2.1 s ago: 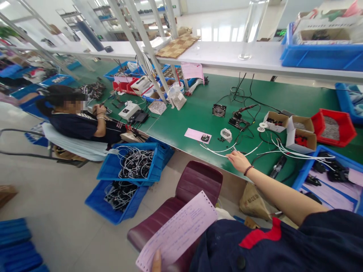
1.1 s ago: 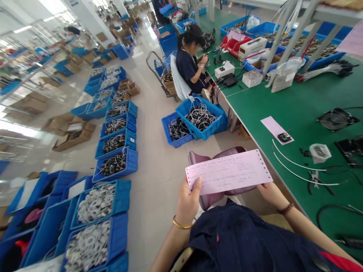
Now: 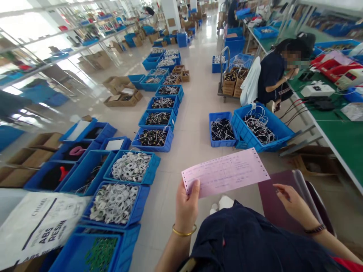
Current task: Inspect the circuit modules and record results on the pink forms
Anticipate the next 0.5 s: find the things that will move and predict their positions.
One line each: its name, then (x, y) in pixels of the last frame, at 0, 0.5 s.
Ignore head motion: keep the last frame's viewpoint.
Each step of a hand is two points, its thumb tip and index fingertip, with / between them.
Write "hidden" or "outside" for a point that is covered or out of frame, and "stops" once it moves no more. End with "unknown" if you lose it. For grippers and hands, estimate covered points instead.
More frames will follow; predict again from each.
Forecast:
pink paper form: (226, 173) (193, 134)
left hand: (198, 179)/(197, 174) (171, 140)/(172, 142)
right hand: (277, 192)/(272, 187) (235, 167)/(233, 167)

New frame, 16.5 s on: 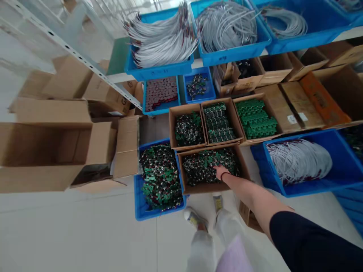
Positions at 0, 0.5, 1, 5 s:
small green circuit board with wires: hidden (208, 160) (200, 193) hidden
right hand: (213, 174)/(215, 170) (206, 164)/(208, 161) (206, 208)/(194, 192) unknown

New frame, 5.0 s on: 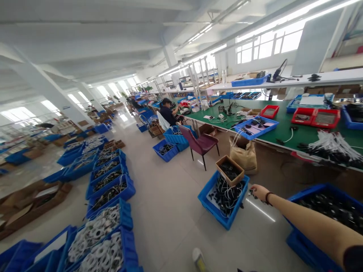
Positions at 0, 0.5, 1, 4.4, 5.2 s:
pink paper form: hidden hidden (171, 135) (211, 115) (211, 115)
small green circuit board with wires: (251, 192) (217, 167) (196, 151) (213, 114) (213, 115)
black module casing with white disc: (255, 195) (219, 170) (195, 153) (214, 114) (215, 115)

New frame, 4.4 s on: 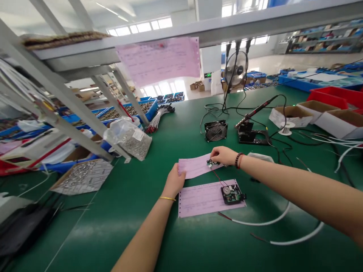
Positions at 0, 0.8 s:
right hand: (208, 159)/(211, 159) (210, 152)/(211, 148)

